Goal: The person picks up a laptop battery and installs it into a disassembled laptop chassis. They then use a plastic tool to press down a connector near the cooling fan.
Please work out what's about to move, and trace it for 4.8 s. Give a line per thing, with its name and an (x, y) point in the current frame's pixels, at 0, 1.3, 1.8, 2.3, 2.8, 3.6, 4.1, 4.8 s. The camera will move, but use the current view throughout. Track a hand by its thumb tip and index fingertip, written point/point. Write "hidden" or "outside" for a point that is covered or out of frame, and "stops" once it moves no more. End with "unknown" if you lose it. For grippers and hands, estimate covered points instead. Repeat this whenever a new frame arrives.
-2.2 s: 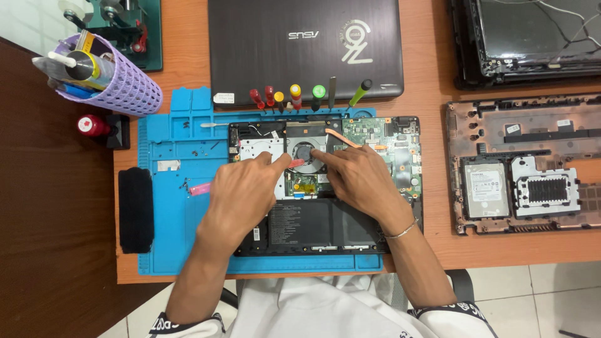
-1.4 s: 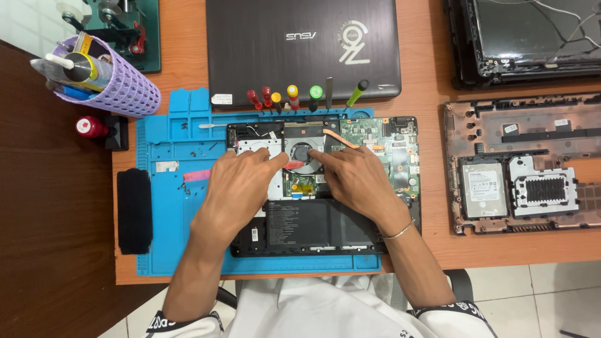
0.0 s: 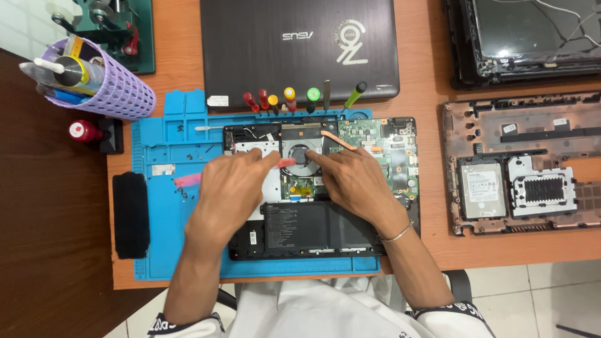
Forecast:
pink toothbrush: (285, 163) (289, 151) (290, 150) (288, 150) (295, 150) (293, 152) (285, 152) (298, 150)
left hand: (255, 173)/(274, 159) (256, 169)/(273, 145) (259, 169)/(277, 141) (258, 160)/(278, 141) (266, 157)/(288, 139) (266, 155)/(284, 144) (255, 166)/(273, 150) (271, 162)/(290, 141)

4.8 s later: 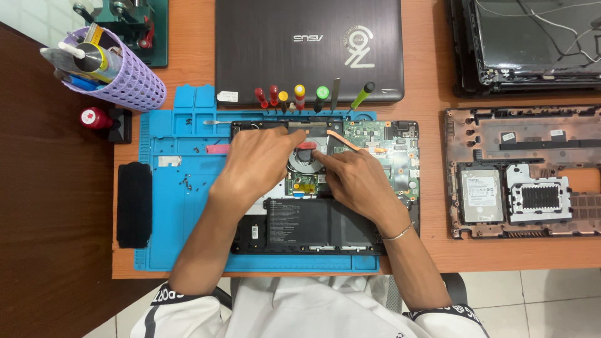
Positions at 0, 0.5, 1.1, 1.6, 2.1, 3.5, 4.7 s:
pink toothbrush: (305, 146) (293, 149) (291, 158) (296, 158) (298, 144) (308, 152) (294, 149)
left hand: (278, 156)/(298, 136) (267, 162)/(284, 142) (263, 170)/(282, 151) (266, 171)/(285, 152) (268, 161)/(289, 137) (281, 155)/(300, 142) (269, 167)/(283, 146)

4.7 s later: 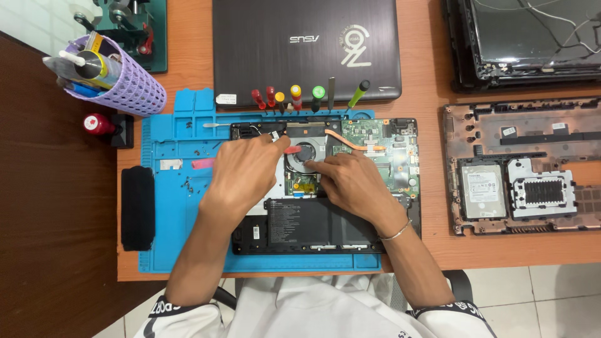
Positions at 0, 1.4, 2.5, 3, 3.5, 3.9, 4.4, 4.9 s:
pink toothbrush: (291, 149) (305, 152) (306, 152) (294, 147) (304, 150) (301, 150) (289, 156) (301, 148)
left hand: (266, 168)/(280, 147) (276, 167)/(293, 143) (280, 158)/(299, 146) (266, 159)/(286, 144) (287, 152)/(299, 142) (282, 149)/(295, 141) (264, 170)/(282, 153) (278, 158)/(296, 137)

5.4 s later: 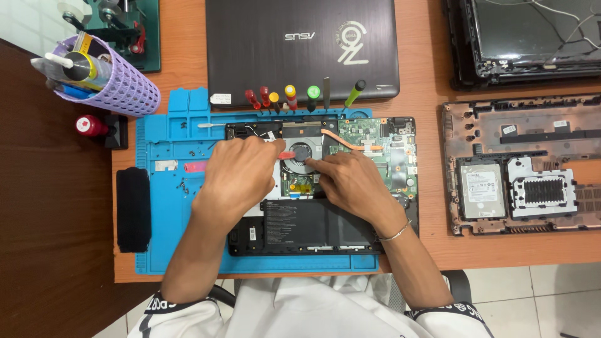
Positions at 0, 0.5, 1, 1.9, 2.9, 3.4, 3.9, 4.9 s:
pink toothbrush: (285, 155) (292, 150) (287, 162) (296, 146) (304, 152) (284, 156) (287, 153) (287, 163)
left hand: (262, 167)/(273, 154) (274, 156)/(281, 145) (262, 173)/(277, 154) (268, 158)/(286, 141) (275, 150)/(296, 141) (255, 165)/(273, 154) (262, 166)/(273, 155) (260, 172)/(275, 160)

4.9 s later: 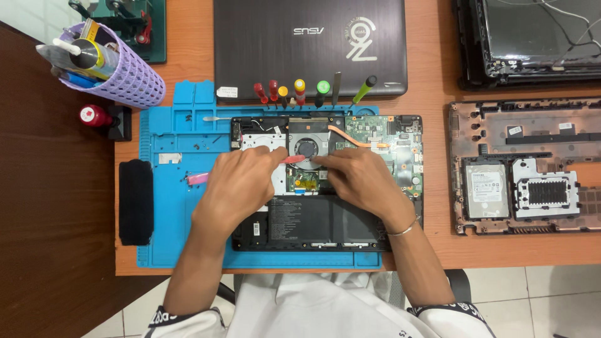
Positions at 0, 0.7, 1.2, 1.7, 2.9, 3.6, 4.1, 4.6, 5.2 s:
pink toothbrush: (293, 160) (304, 162) (314, 168) (321, 165) (318, 153) (308, 160) (316, 144) (312, 124) (314, 119)
left hand: (265, 168)/(280, 156) (273, 178)/(289, 161) (284, 179)/(299, 168) (286, 181)/(307, 162) (296, 156)/(296, 153) (288, 162)/(285, 161) (295, 150)/(295, 143) (291, 131)/(296, 122) (288, 133)/(298, 117)
right hand: (331, 172)/(315, 160) (350, 155)/(342, 142) (350, 154)/(343, 142) (352, 154)/(344, 142) (353, 153)/(344, 139) (352, 152)/(343, 137) (352, 153)/(342, 138) (351, 153)/(341, 138) (351, 153)/(340, 130)

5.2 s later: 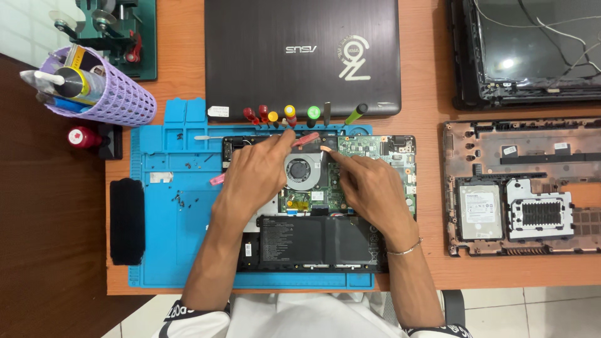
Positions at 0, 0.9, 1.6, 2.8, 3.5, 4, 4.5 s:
pink toothbrush: (305, 140) (313, 139) (312, 141) (305, 138) (291, 140) (300, 139) (312, 143)
left hand: (279, 154)/(289, 138) (285, 161)/(295, 139) (289, 165)/(298, 139) (282, 165)/(289, 139) (270, 167)/(274, 148) (281, 163)/(286, 140) (289, 167)/(298, 140)

